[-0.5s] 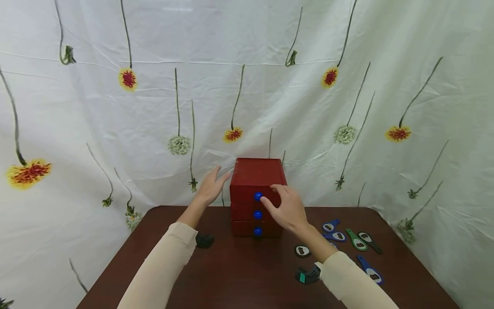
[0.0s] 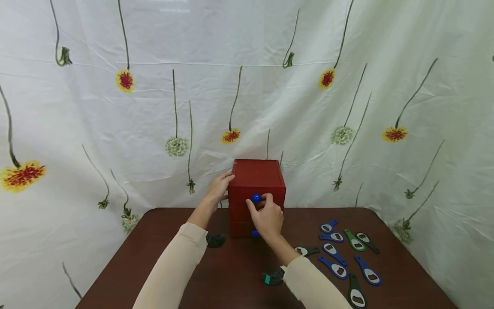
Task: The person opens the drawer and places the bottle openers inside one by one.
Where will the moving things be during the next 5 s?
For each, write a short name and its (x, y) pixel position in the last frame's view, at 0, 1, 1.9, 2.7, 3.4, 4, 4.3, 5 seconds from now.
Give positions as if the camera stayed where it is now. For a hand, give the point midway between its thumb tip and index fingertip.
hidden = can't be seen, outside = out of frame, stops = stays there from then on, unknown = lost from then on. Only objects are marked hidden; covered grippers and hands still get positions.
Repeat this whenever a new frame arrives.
red top drawer with blue knob: (257, 196) (257, 197) (257, 203) (257, 206) (255, 211) (257, 215) stops
right hand: (245, 198) (245, 200) (244, 207) (244, 215) (242, 224) (244, 233) (244, 236) (251, 237)

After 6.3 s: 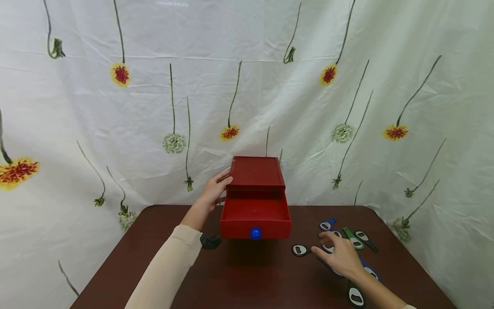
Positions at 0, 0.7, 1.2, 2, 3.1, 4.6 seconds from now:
blue bottle opener: (336, 271) (330, 264) (330, 264) (318, 219) (255, 188) (245, 203)
right hand: (304, 240) (313, 260) (313, 261) (302, 219) (241, 189) (240, 188)

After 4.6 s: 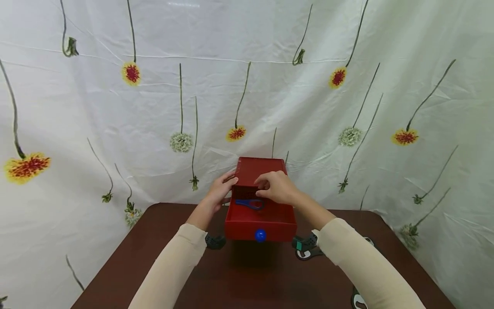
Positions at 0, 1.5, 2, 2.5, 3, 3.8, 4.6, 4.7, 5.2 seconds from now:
black bottle opener: (309, 254) (309, 254) (309, 254) (309, 254) (306, 254) (308, 252) (312, 234) (311, 232) (311, 210)
right hand: (246, 189) (289, 208) (295, 226) (296, 246) (293, 255) (294, 254) (299, 236) (299, 233) (298, 213)

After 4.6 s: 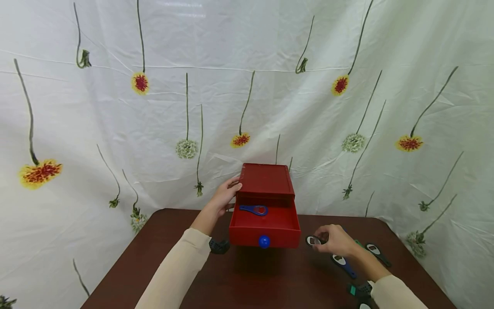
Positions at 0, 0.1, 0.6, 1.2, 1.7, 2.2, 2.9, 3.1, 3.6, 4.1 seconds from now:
black bottle opener: (316, 240) (316, 238) (315, 216) (294, 200) (269, 201) (252, 221) stops
right hand: (303, 242) (303, 239) (302, 218) (281, 203) (257, 203) (240, 205) (257, 201) (264, 200) (284, 204) (306, 221)

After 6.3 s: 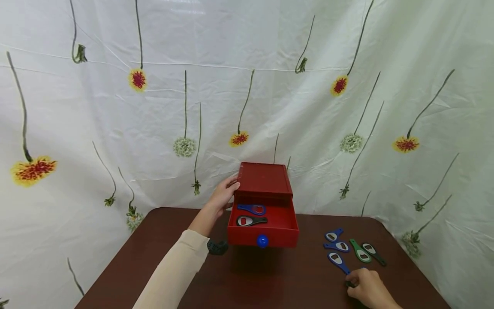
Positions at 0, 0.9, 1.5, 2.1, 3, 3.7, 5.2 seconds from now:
black bottle opener: (357, 289) (350, 249) (337, 225) (302, 203) (277, 206) (279, 213) (279, 210)
right hand: (336, 286) (325, 246) (313, 222) (279, 198) (258, 194) (263, 196) (252, 247)

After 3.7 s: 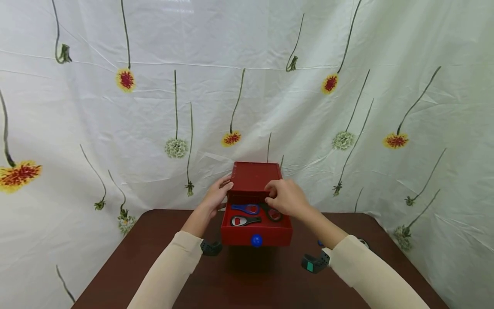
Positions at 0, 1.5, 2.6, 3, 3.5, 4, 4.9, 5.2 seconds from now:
red top drawer with blue knob: (257, 224) (256, 224) (257, 219) (257, 214) (257, 210) (257, 206) (257, 200) (257, 200)
right hand: (256, 195) (246, 248) (245, 237) (245, 228) (245, 222) (246, 215) (246, 205) (246, 205)

